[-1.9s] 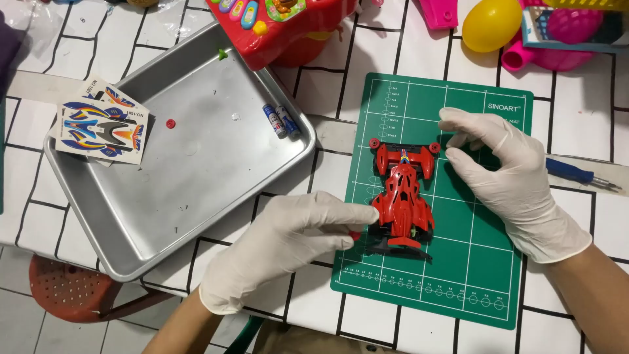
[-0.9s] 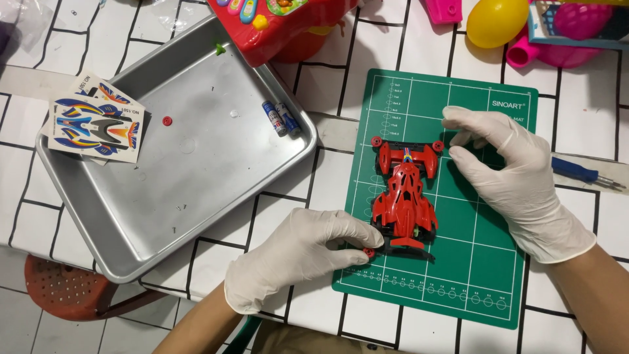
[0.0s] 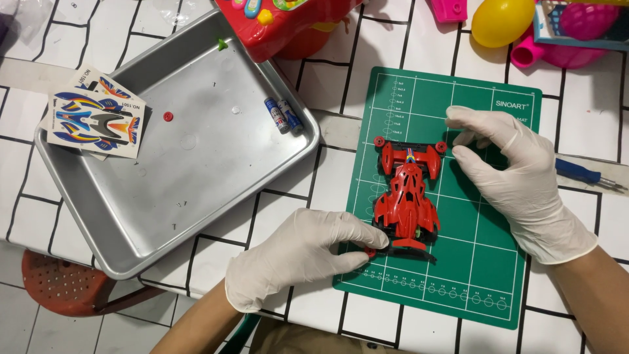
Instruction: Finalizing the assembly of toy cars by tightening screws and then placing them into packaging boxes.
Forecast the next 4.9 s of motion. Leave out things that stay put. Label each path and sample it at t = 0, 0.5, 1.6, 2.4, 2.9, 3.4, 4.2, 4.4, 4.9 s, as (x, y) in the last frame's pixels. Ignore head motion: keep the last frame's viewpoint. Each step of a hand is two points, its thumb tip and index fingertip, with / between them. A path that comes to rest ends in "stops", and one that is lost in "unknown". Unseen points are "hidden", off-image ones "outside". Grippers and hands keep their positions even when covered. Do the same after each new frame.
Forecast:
small red roller: (168, 116) (168, 116) (173, 117) (229, 137) (338, 187) (431, 229) (438, 260) stops
left hand: (366, 260)/(383, 244) (365, 258)/(382, 240) (165, 118)/(170, 112) (231, 138)/(235, 121) (418, 229)/(444, 205) (427, 235)/(445, 208) (412, 231)/(427, 212) stops
right hand: (459, 145)/(453, 114) (457, 146)/(452, 116) (462, 146)/(458, 116) (492, 179)/(494, 151) (426, 240)/(450, 213) (429, 230)/(438, 215) (440, 261)/(453, 266) (439, 259)/(452, 264) (434, 265)/(430, 253)

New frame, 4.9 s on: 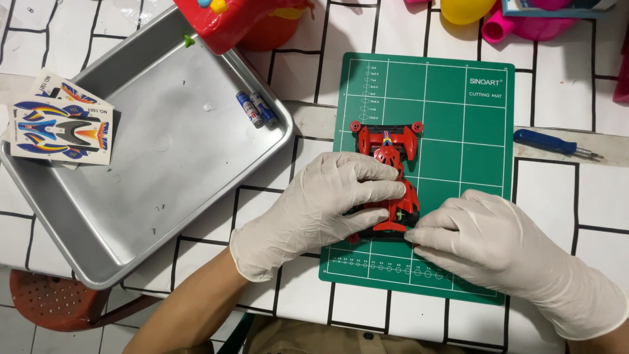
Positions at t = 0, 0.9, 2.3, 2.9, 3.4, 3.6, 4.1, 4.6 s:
blue-handled screwdriver: (557, 146) (557, 146) (555, 126) (568, 133) (524, 160) (492, 188) (470, 211) (469, 211)
left hand: (392, 213)/(402, 194) (392, 211)/(402, 194) (177, 84)/(168, 64) (174, 79)/(181, 58) (339, 177)/(361, 123) (384, 183)/(410, 136) (386, 187)/(404, 145) (388, 175)/(410, 151)
right hand: (416, 246)/(410, 234) (418, 254)/(417, 232) (553, 137)/(549, 111) (570, 129)/(580, 98) (524, 168)/(552, 112) (488, 192)/(521, 165) (459, 217)/(479, 195) (457, 217)/(473, 194)

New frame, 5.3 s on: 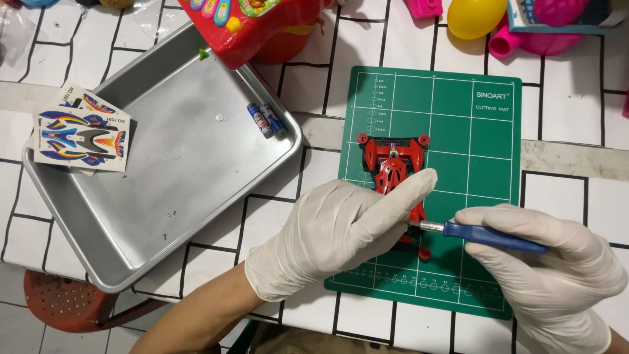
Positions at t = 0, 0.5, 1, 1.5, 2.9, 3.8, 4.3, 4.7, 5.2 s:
blue-handled screwdriver: (478, 234) (479, 232) (477, 231) (504, 228) (459, 239) (455, 245) (452, 246) stops
tiny dark screw: hidden hidden hidden (421, 229) (427, 242) stops
left hand: (398, 200)/(422, 180) (399, 207)/(413, 180) (397, 206)/(417, 183) (406, 219)/(417, 176) (391, 254)/(419, 193) (390, 242)/(418, 192) stops
right hand: (464, 244)/(487, 215) (469, 241)/(495, 212) (465, 239)/(494, 210) (505, 239)/(527, 192) (452, 245)/(454, 206) (458, 250)/(453, 221) (448, 254)/(452, 224) (455, 247)/(451, 219) (462, 249)/(446, 224)

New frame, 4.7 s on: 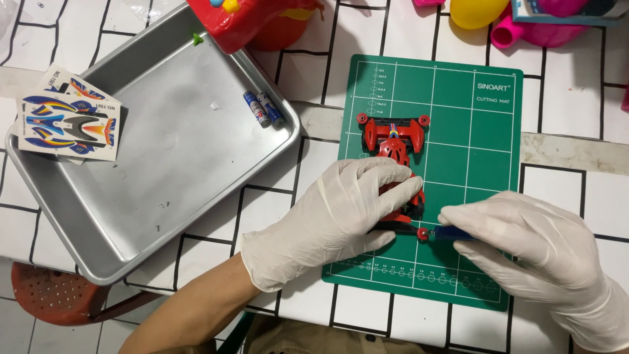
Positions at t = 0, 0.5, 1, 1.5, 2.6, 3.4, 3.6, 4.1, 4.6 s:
right hand: (454, 238)/(451, 209) (460, 240)/(446, 215) (452, 242)/(450, 221) (448, 251)/(448, 218) (461, 243)/(450, 205) (458, 240)/(453, 211) (461, 233)/(456, 209) (455, 239)/(454, 210) (459, 248)/(461, 202)

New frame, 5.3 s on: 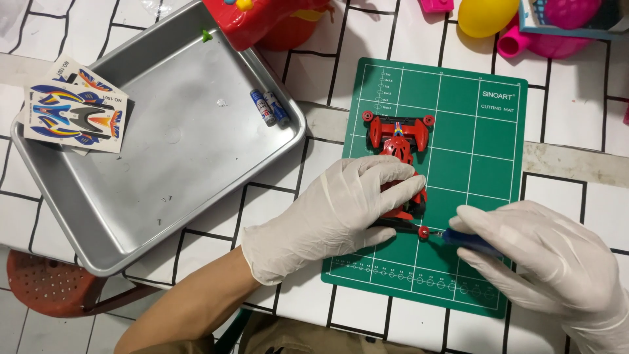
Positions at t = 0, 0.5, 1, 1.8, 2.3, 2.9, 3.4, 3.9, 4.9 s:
blue-handled screwdriver: (465, 240) (465, 239) (505, 237) (511, 226) (512, 215) (487, 216) (477, 217) (477, 218) (470, 231)
left hand: (389, 230)/(420, 181) (390, 236)/(418, 182) (197, 184)/(174, 142) (164, 201)/(167, 193) (220, 204)/(209, 183) (417, 212)/(435, 168) (410, 204)/(434, 178) (408, 205)/(432, 178) (405, 204)/(434, 182)
right hand: (462, 247)/(464, 208) (462, 252)/(466, 199) (497, 259)/(503, 194) (494, 238)/(528, 178) (500, 226)/(535, 172) (487, 227)/(507, 191) (476, 227)/(495, 192) (475, 226)/(494, 193) (462, 237)/(476, 206)

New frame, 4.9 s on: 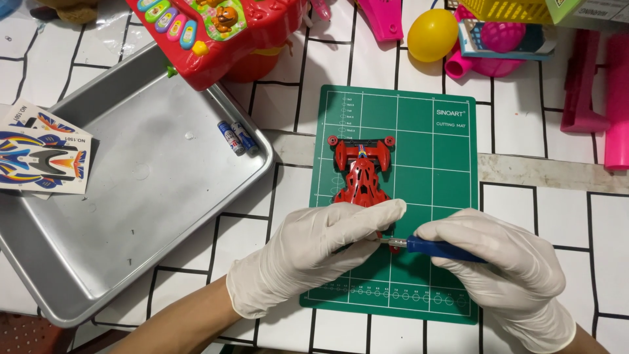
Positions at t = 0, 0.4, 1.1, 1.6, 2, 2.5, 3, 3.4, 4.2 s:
blue-handled screwdriver: (433, 249) (439, 243) (436, 123) (428, 118) (426, 119) (412, 122) (410, 124) stops
tiny dark screw: hidden hidden (396, 146) (391, 139) (389, 139) stops
left hand: (373, 227)/(395, 207) (373, 235)/(394, 206) (381, 256)/(377, 185) (381, 263)/(376, 186) stops
right hand: (427, 255)/(437, 225) (435, 251)/(448, 219) (428, 129)/(437, 73) (420, 123)/(428, 75) (419, 124)/(424, 80) (409, 125)/(400, 91) (424, 120)/(398, 97) (406, 131)/(403, 107) (408, 130)/(395, 101)

